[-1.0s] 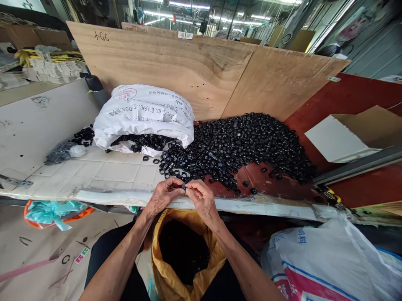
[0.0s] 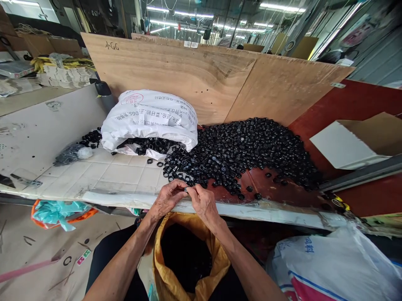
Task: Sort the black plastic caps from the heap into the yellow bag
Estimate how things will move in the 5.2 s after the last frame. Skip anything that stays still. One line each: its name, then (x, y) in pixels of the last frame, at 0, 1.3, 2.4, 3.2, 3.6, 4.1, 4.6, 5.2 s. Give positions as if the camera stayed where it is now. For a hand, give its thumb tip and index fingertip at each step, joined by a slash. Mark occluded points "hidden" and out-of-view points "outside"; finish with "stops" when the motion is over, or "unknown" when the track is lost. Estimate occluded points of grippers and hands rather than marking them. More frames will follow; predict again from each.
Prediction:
black plastic cap: (186, 190) (190, 218) hidden hidden hidden hidden hidden hidden
left hand: (189, 193)/(188, 190) (184, 223)/(191, 220) (193, 196)/(194, 187) (196, 196)/(196, 192) (195, 196)/(196, 192) (194, 194)/(197, 191) (194, 194)/(194, 190) (194, 193)/(193, 189)
right hand: (190, 189)/(189, 195) (191, 216)/(192, 227) (201, 195)/(196, 188) (199, 194)/(197, 193) (197, 192)/(197, 196) (195, 187)/(200, 199) (199, 192)/(194, 192) (197, 192)/(197, 194)

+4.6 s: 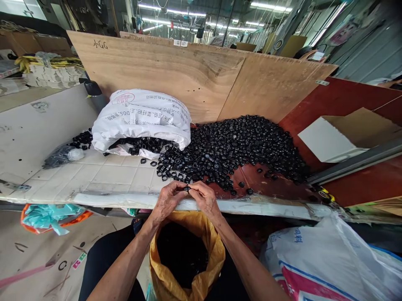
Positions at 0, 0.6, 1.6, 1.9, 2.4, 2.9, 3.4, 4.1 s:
black plastic cap: (187, 189) (188, 187) (185, 210) (185, 212) hidden hidden hidden hidden
left hand: (186, 192)/(187, 187) (187, 191)/(185, 187) (184, 213)/(187, 207) (182, 217)/(183, 211) (174, 190)/(176, 184) (169, 182)/(172, 182) (172, 191)/(173, 184) (177, 191)/(176, 189)
right hand: (191, 190)/(187, 189) (189, 189)/(189, 191) (188, 205)/(190, 213) (186, 214)/(186, 215) (202, 194)/(202, 191) (199, 189)/(198, 186) (185, 192)/(181, 188) (176, 189)/(173, 188)

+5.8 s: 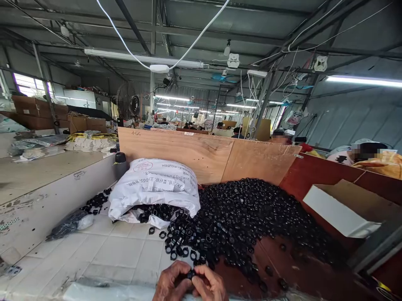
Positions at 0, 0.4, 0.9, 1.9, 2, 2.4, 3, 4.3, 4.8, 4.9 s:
black plastic cap: (191, 274) (193, 278) (193, 277) (192, 275) (193, 274) (193, 275) outside hidden hidden hidden
left hand: (190, 281)/(190, 282) (194, 282)/(195, 276) (194, 281)/(195, 276) (193, 278)/(192, 274) (194, 278)/(192, 274) (195, 280)/(194, 277) outside (194, 274)/(197, 264) (196, 279)/(200, 267) (198, 281)/(200, 270)
right hand: (193, 277)/(190, 278) (197, 281)/(193, 277) (199, 281)/(195, 277) (197, 281)/(197, 290) (196, 281)/(195, 285) (197, 278)/(195, 284) outside (214, 274)/(212, 267) (202, 279)/(202, 270) (203, 277)/(201, 272)

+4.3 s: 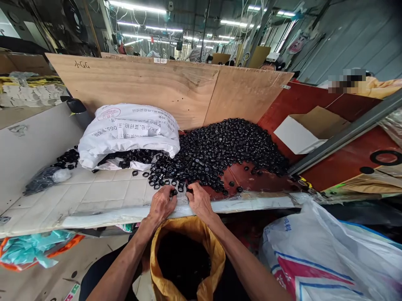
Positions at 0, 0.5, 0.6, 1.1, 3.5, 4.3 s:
black plastic cap: (174, 192) (175, 194) (175, 194) (177, 193) (181, 218) (186, 229)
left hand: (173, 196)/(175, 189) (173, 198)/(176, 191) (175, 199)/(176, 193) (176, 197)/(177, 193) (181, 223)/(182, 216) (186, 234)/(186, 227)
right hand: (189, 192)/(187, 189) (178, 197)/(177, 193) (178, 196)/(176, 193) (179, 194)/(179, 189) (185, 218)/(182, 218) (189, 228)/(188, 232)

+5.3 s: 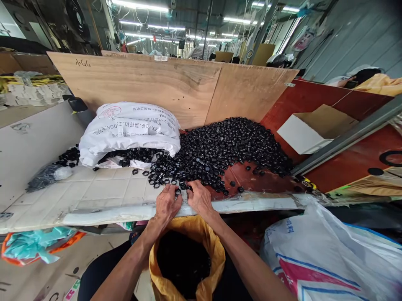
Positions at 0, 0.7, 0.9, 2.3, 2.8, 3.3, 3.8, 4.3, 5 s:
black plastic cap: (178, 192) (182, 192) (183, 192) (181, 192) (182, 190) (178, 219) hidden hidden hidden
left hand: (178, 194)/(179, 187) (181, 196)/(183, 192) (182, 195)/(184, 192) (180, 194)/(181, 191) (180, 194)/(182, 192) (173, 209)/(173, 209) (167, 191)/(168, 186) (168, 194)/(169, 189) (168, 194)/(169, 189)
right hand: (190, 190)/(186, 185) (187, 193)/(183, 191) (187, 192)/(183, 191) (184, 196)/(186, 199) (185, 193)/(184, 193) (186, 203)/(188, 207) (194, 188)/(193, 180) (186, 188)/(181, 188) (193, 188)/(192, 180)

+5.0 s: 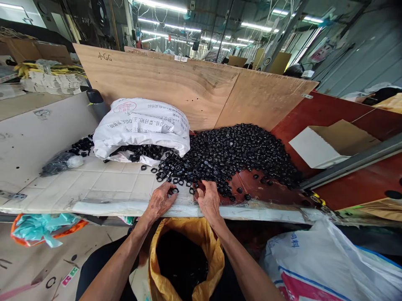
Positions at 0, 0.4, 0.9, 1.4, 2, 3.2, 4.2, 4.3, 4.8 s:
black plastic cap: hidden hidden hidden hidden hidden hidden (210, 187) (207, 188) (188, 193)
left hand: (174, 193)/(176, 188) (175, 194)/(177, 189) (175, 193)/(178, 188) (178, 195)/(176, 189) (179, 194)/(177, 191) (176, 192)/(173, 190) (183, 197)/(182, 191) (184, 196)/(184, 192) (184, 197)/(186, 190)
right hand: (200, 189)/(199, 181) (191, 190)/(189, 185) (192, 190)/(190, 187) (183, 193)/(179, 189) (178, 190)/(179, 195) (180, 190)/(178, 197) (210, 190)/(210, 185) (208, 189)/(206, 185) (190, 194)/(188, 190)

